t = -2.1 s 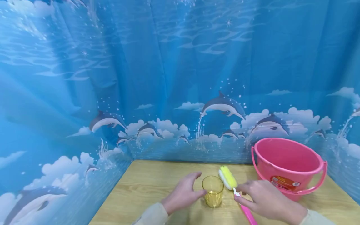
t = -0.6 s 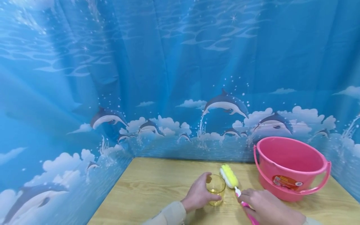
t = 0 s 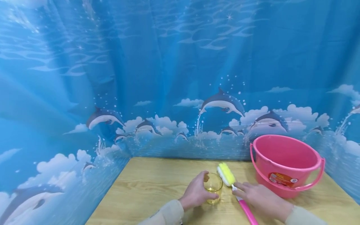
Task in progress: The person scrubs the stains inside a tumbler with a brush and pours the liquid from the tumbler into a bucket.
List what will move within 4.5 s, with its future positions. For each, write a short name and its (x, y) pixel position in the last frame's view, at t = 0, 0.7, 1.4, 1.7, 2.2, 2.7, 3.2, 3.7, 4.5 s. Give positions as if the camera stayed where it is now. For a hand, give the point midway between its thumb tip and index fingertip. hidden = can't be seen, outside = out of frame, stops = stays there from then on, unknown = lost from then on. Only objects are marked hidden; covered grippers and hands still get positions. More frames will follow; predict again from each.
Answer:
sponge brush with pink handle: (235, 190) (236, 190) (236, 189) (236, 186) (240, 174) (235, 169) (226, 167) (221, 167) (216, 166)
right hand: (237, 198) (237, 203) (236, 196) (233, 188) (234, 176) (231, 171) (223, 168) (217, 169) (212, 169)

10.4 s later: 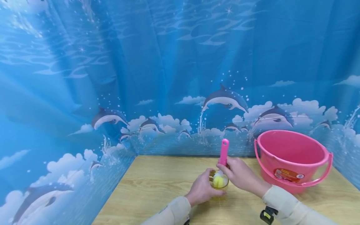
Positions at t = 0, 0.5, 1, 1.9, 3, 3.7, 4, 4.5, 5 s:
right hand: (217, 167) (215, 166) (214, 166) (217, 162) (215, 168) (216, 166) (219, 162) (220, 158) (221, 160)

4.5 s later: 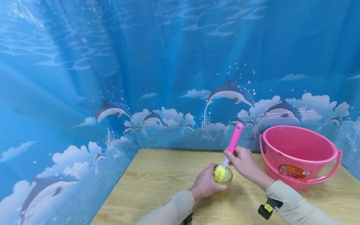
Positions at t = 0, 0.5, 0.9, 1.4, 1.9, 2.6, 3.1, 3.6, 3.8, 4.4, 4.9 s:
right hand: (224, 154) (225, 155) (224, 156) (223, 158) (224, 157) (224, 162) (223, 160) (222, 160) (223, 161) (224, 158) (226, 154)

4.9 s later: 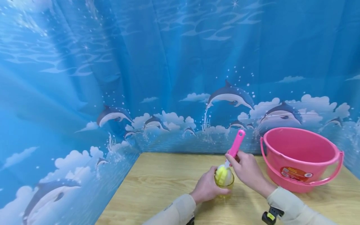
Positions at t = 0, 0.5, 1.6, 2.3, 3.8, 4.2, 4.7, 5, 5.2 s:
right hand: (226, 156) (223, 165) (221, 162) (221, 158) (220, 157) (224, 158) (222, 159) (224, 156) (225, 156)

